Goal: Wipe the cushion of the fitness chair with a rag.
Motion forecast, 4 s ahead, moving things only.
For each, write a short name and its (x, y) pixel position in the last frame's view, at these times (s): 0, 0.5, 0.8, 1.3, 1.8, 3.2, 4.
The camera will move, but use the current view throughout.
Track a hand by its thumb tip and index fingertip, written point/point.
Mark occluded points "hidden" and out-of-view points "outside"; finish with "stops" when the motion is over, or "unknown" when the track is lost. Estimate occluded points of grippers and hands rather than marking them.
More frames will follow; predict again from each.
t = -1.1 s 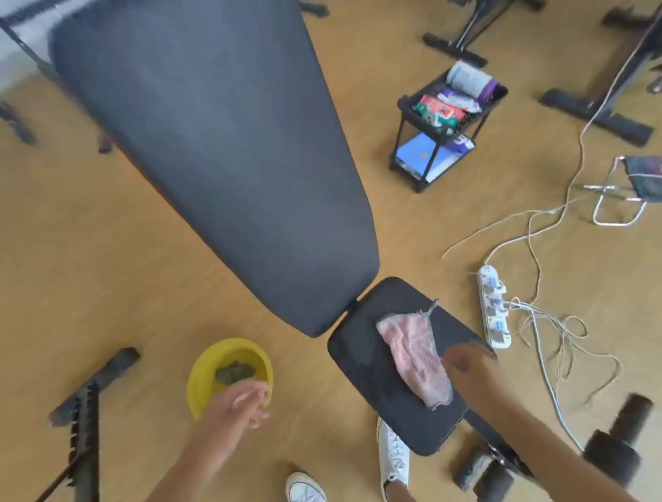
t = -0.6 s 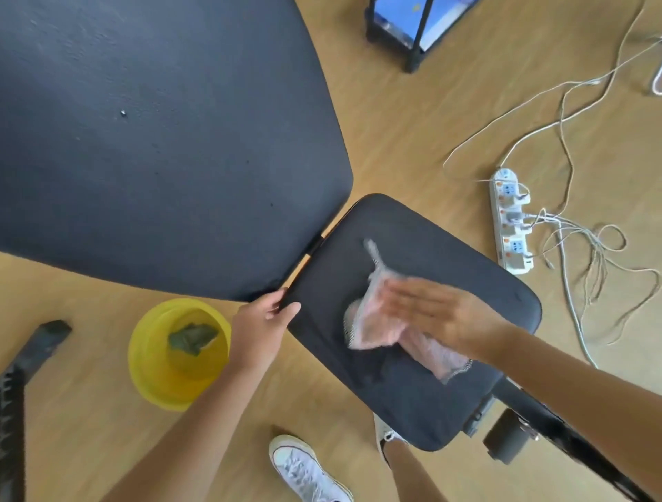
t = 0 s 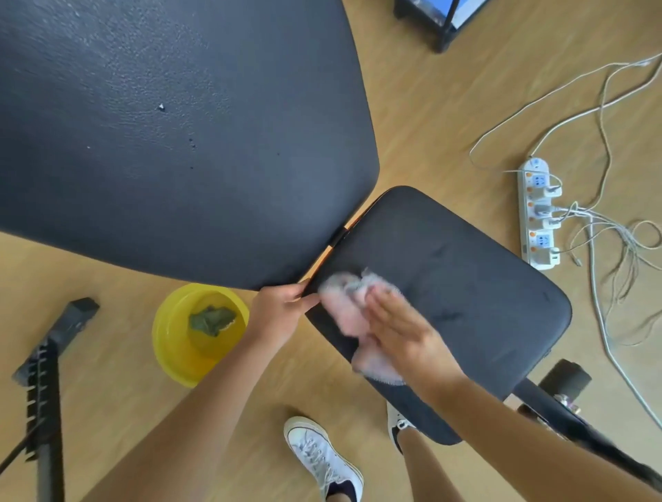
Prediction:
pink rag: (360, 321) (393, 341) (359, 354) (425, 234) (466, 276) (415, 200) (547, 324)
left hand: (318, 295)/(307, 286) (318, 294)/(304, 282) (303, 295)/(306, 283) (305, 300)/(310, 286) (322, 305)/(302, 282) (319, 312)/(294, 288) (318, 312)/(298, 292)
right hand: (387, 328)/(376, 297) (411, 330)/(388, 325) (390, 339)/(371, 326) (434, 233)/(441, 223) (473, 304)/(455, 311) (433, 212)/(476, 206) (531, 351)/(554, 373)

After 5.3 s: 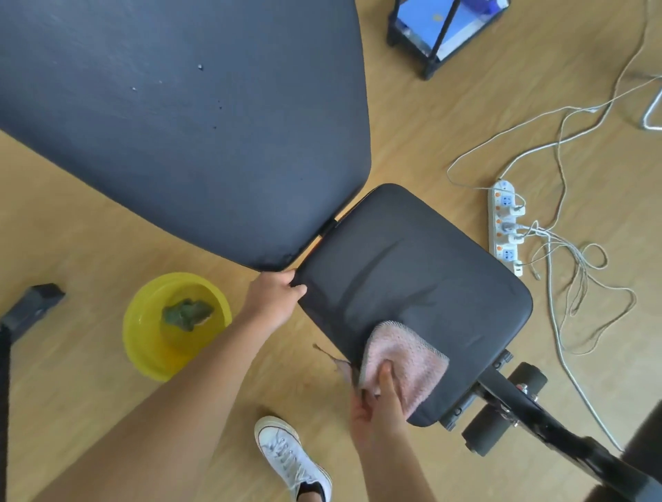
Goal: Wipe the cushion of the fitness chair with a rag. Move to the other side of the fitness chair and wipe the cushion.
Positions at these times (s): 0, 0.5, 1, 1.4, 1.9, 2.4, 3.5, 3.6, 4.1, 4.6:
pink rag: (401, 364) (233, 297) outside outside outside outside outside outside outside outside
left hand: (302, 284)/(291, 270) (190, 352)/(180, 324) outside outside outside outside outside outside outside outside
right hand: (379, 355)/(369, 360) (215, 306)/(218, 309) outside outside outside outside outside outside outside outside

